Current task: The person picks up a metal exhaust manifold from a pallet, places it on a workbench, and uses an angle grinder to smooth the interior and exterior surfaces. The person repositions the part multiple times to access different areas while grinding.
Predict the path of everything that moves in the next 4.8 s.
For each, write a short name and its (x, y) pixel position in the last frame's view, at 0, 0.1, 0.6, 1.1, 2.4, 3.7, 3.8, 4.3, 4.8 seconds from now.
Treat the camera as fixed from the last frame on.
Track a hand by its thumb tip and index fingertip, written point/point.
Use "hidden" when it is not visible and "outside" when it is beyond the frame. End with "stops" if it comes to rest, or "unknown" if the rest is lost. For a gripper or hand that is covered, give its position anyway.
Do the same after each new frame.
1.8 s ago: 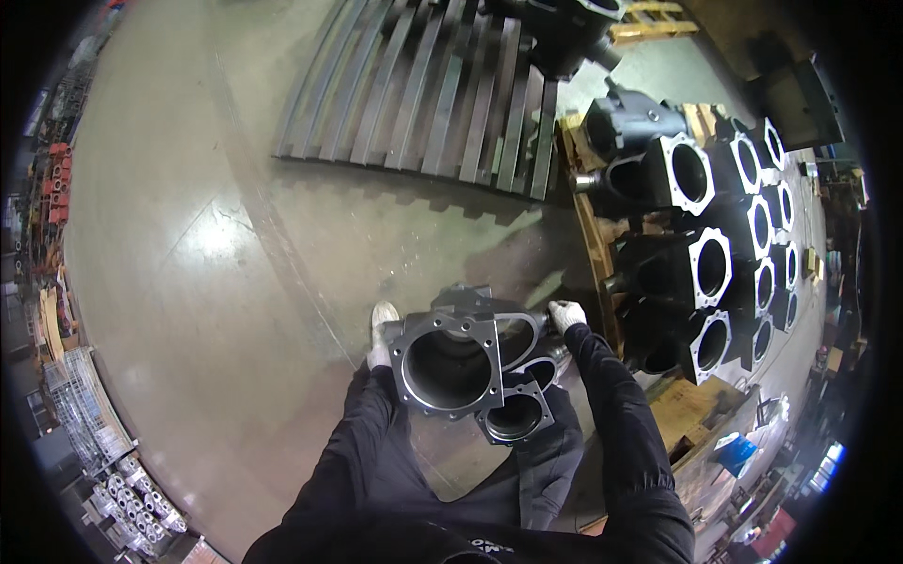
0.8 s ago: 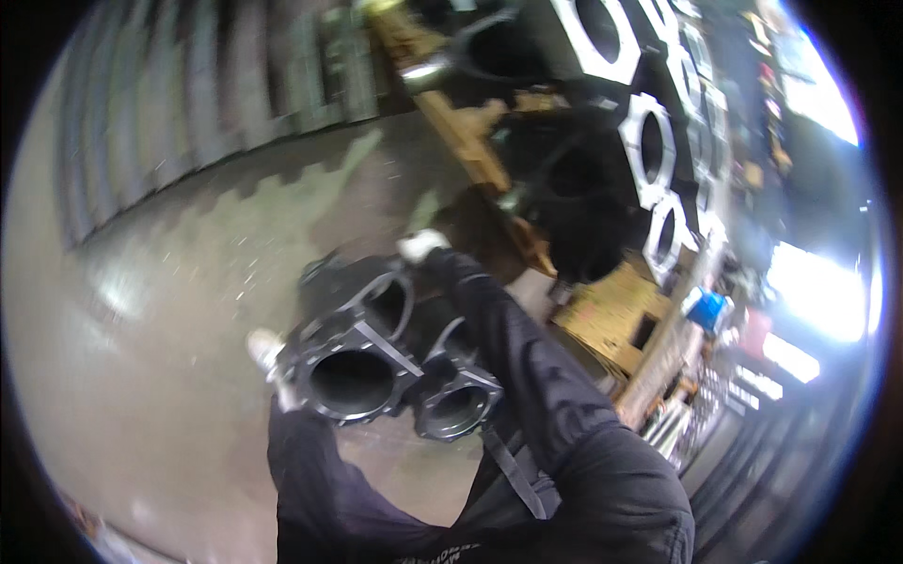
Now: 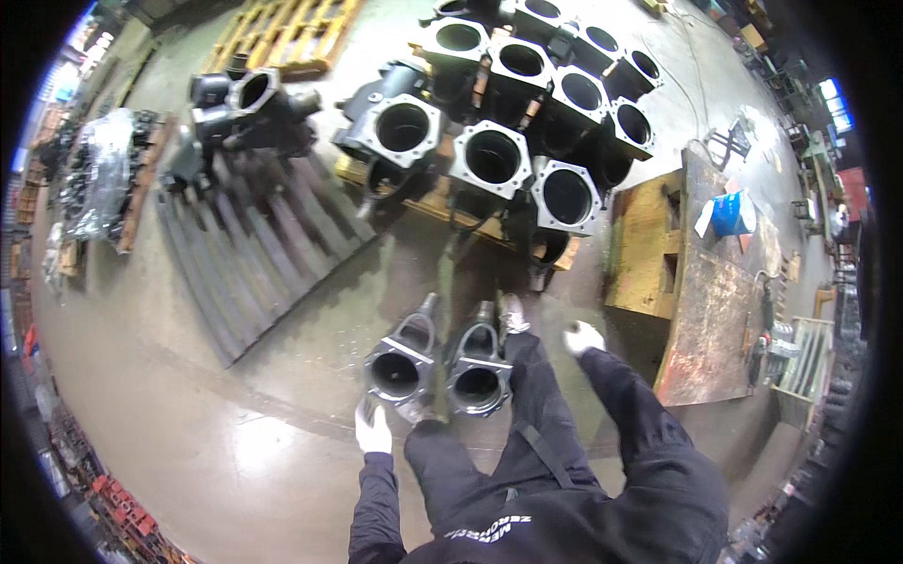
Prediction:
left hand: (378, 408)/(363, 399) (343, 394)/(322, 378) unknown
right hand: (565, 333)/(572, 329) (612, 371)/(616, 368) (586, 395)/(591, 382) (498, 382)/(499, 364) (323, 320)/(334, 310) (306, 186)/(319, 189) (311, 178)/(323, 182) (345, 104)/(362, 118) (355, 115)/(372, 133)

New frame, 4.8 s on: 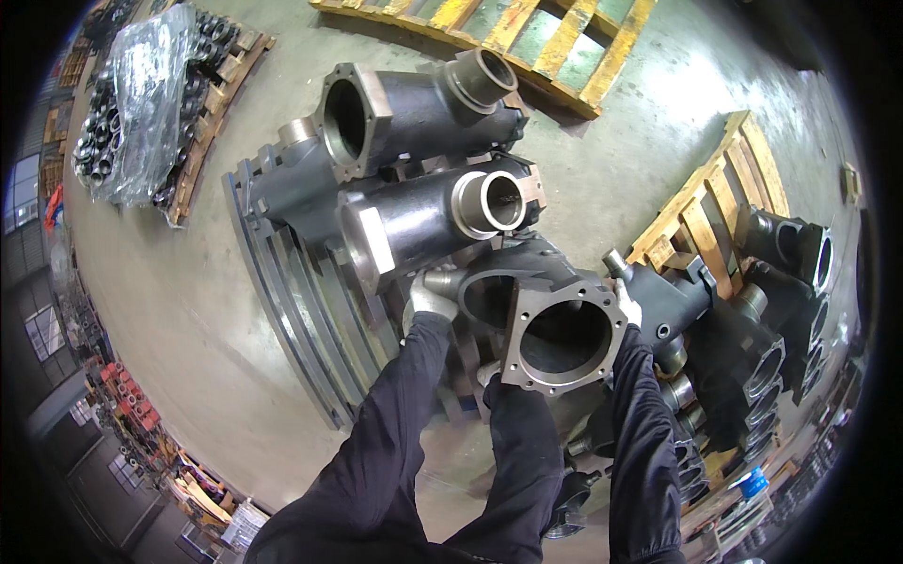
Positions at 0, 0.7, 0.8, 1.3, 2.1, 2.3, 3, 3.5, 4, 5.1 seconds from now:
dark flanged metal manifold casting: (543, 313) (500, 419) (504, 462) outside outside outside outside outside outside (690, 555)
left hand: (422, 269)/(434, 269) (368, 355)/(388, 354) (350, 373)/(379, 372) (284, 469)/(325, 480) outside outside outside (662, 554)/(657, 558) (699, 520)/(695, 524) (666, 538)/(659, 532)
right hand: (615, 279)/(613, 299) (597, 379)/(588, 385) (591, 409)/(580, 411) (510, 539)/(497, 521) outside outside outside outside (672, 544)/(670, 539) (676, 526)/(672, 523)

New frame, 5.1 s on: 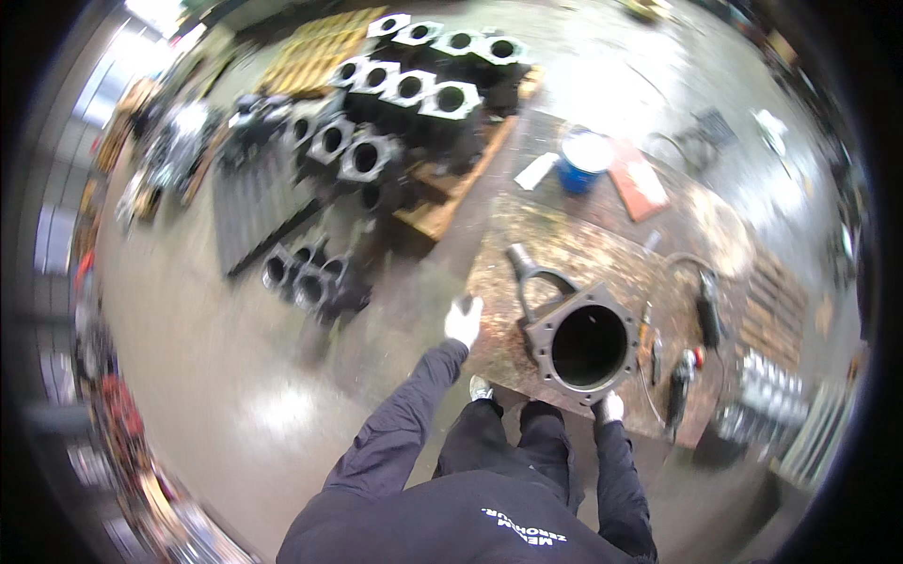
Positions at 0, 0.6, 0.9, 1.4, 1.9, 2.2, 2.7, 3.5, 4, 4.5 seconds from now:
orange air blow gun with long nozzle: (645, 336) (645, 352) (646, 351) (710, 386) (697, 476) (636, 475) (640, 473) (670, 430) (701, 456) (698, 386)
left hand: (476, 304)/(461, 304) (503, 553)/(494, 561) (497, 551)/(483, 551) (473, 494)/(457, 487) (460, 501)/(450, 496) (455, 525)/(445, 522) (470, 537)/(454, 529) (484, 538)/(469, 531) (482, 527)/(467, 522) (509, 472)/(490, 465)
right hand: (602, 384)/(596, 387) (641, 325)/(636, 315) (655, 329)/(645, 324) (714, 389)/(717, 372) (684, 465)/(693, 456) (624, 462)/(631, 458) (623, 462)/(629, 458) (641, 433)/(643, 429) (685, 443)/(694, 430) (694, 397)/(706, 381)

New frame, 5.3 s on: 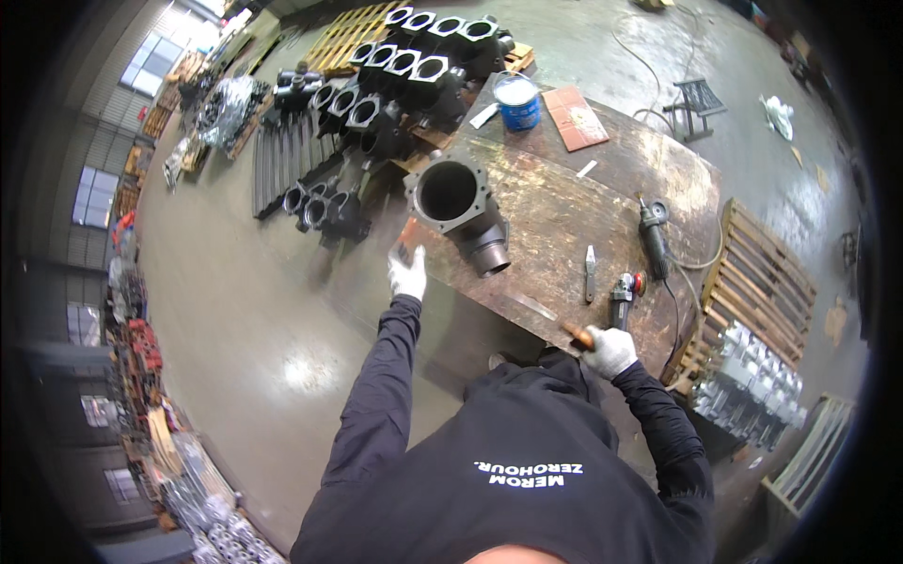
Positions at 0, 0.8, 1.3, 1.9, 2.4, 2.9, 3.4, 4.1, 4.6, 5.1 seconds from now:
dark flanged metal manifold casting: (460, 211) (461, 207) (455, 199) (467, 204) (468, 203) (453, 198) (463, 200) (465, 199) (459, 233) (461, 216)
orange air blow gun with long nozzle: (577, 334) (598, 277) (606, 270) (614, 228) (619, 163) (644, 242) (677, 214) (651, 209) stops
left hand: (419, 248)/(400, 246) (467, 232)/(451, 216) (476, 236)/(464, 212) (451, 217)/(422, 203) (437, 221)/(426, 219) (423, 234)/(401, 218) (463, 237)/(453, 219) (457, 249)/(448, 231) (443, 215)/(428, 191) (429, 204)/(427, 184)
right hand: (593, 335)/(597, 326) (595, 291)/(600, 288) (609, 287)/(616, 272) (615, 249)/(619, 233) (625, 188)/(624, 168) (657, 265)/(663, 245) (685, 227)/(691, 217) (605, 245)/(614, 240) (530, 267)/(514, 280) (520, 274)/(509, 284)

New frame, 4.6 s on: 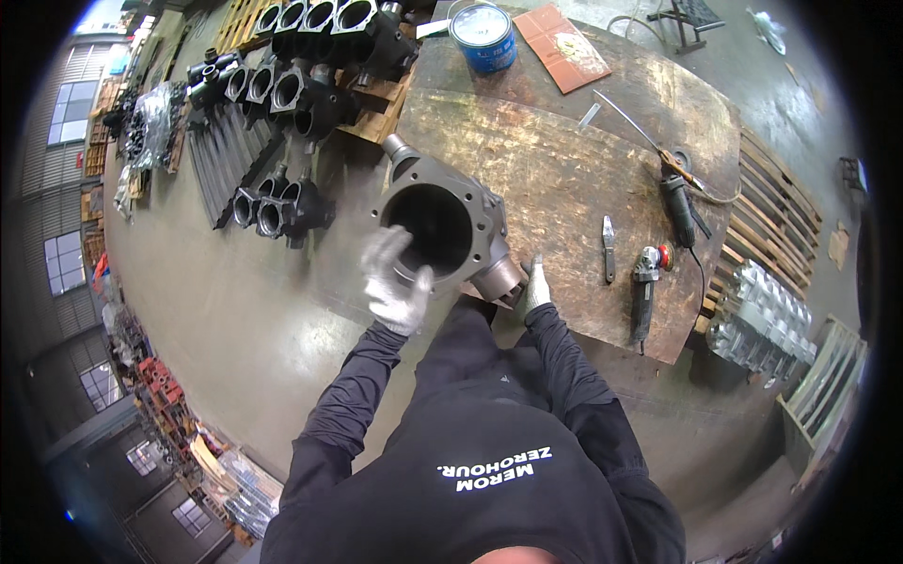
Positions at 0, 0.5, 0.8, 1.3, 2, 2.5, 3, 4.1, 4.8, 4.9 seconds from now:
dark flanged metal manifold casting: (444, 230) (447, 226) (467, 215) (460, 211) stops
angle grinder with red wire cup brush: (645, 290) (645, 290) (645, 290) (645, 283) (636, 319) (558, 280) (552, 250) (492, 255) (476, 233) (474, 231)
left hand: (428, 261)/(396, 231) (400, 228)/(390, 198) (423, 194)/(431, 168) (396, 184)/(369, 138) (608, 391)/(601, 337) (581, 372)/(565, 316) (600, 323)/(581, 290) (538, 317)/(531, 292) (540, 287)/(529, 265) (540, 282)/(529, 261)
right hand: (539, 256)/(519, 264) (528, 262)/(514, 269) (505, 278)/(487, 282) (623, 310)/(654, 306) (617, 329)/(620, 307) (528, 300)/(606, 240) (502, 268)/(576, 217) (442, 269)/(503, 217) (424, 254)/(480, 189) (423, 255)/(474, 188)

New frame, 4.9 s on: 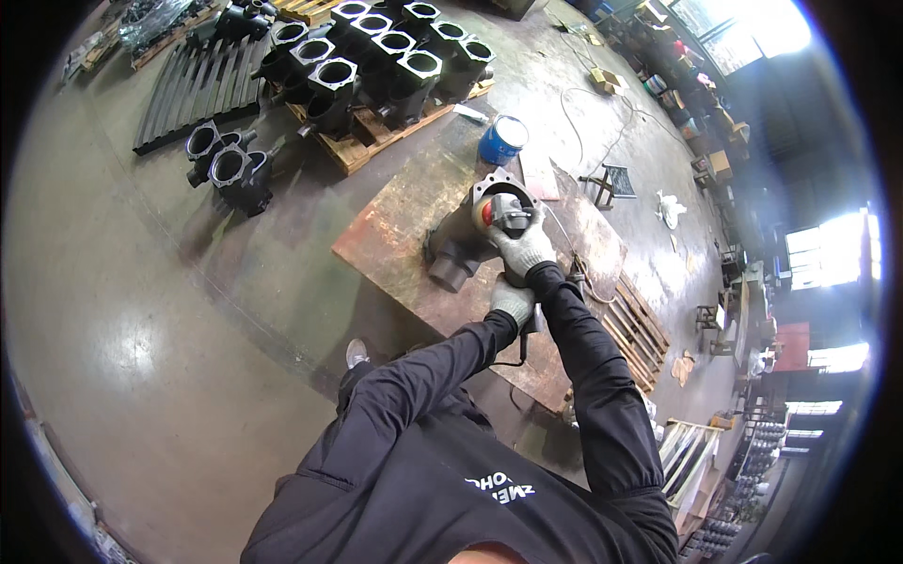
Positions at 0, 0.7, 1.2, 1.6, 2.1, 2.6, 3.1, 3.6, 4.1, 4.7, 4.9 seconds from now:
angle grinder with red wire cup brush: (511, 235) (505, 198) (514, 189) (498, 192) (520, 191) (518, 187) (552, 227) (547, 255) (557, 223) (540, 226) (535, 240)
left hand: (535, 282)/(522, 272) (532, 237)/(523, 228) (544, 225)/(533, 218) (529, 229)/(522, 219) (542, 232)/(535, 221) (537, 226)/(533, 220) (569, 273)/(553, 269) (568, 297)/(553, 290) (574, 266)/(566, 265) (572, 263)/(557, 257) (565, 282)/(547, 274)
right hand: (490, 231)/(530, 208) (485, 202)/(517, 175) (499, 186)/(533, 164) (486, 192)/(516, 168) (503, 188)/(536, 170) (504, 185)/(540, 171) (535, 218)/(567, 211) (532, 246)/(564, 233) (541, 228)/(569, 208) (528, 232)/(552, 206) (522, 249)/(546, 220)

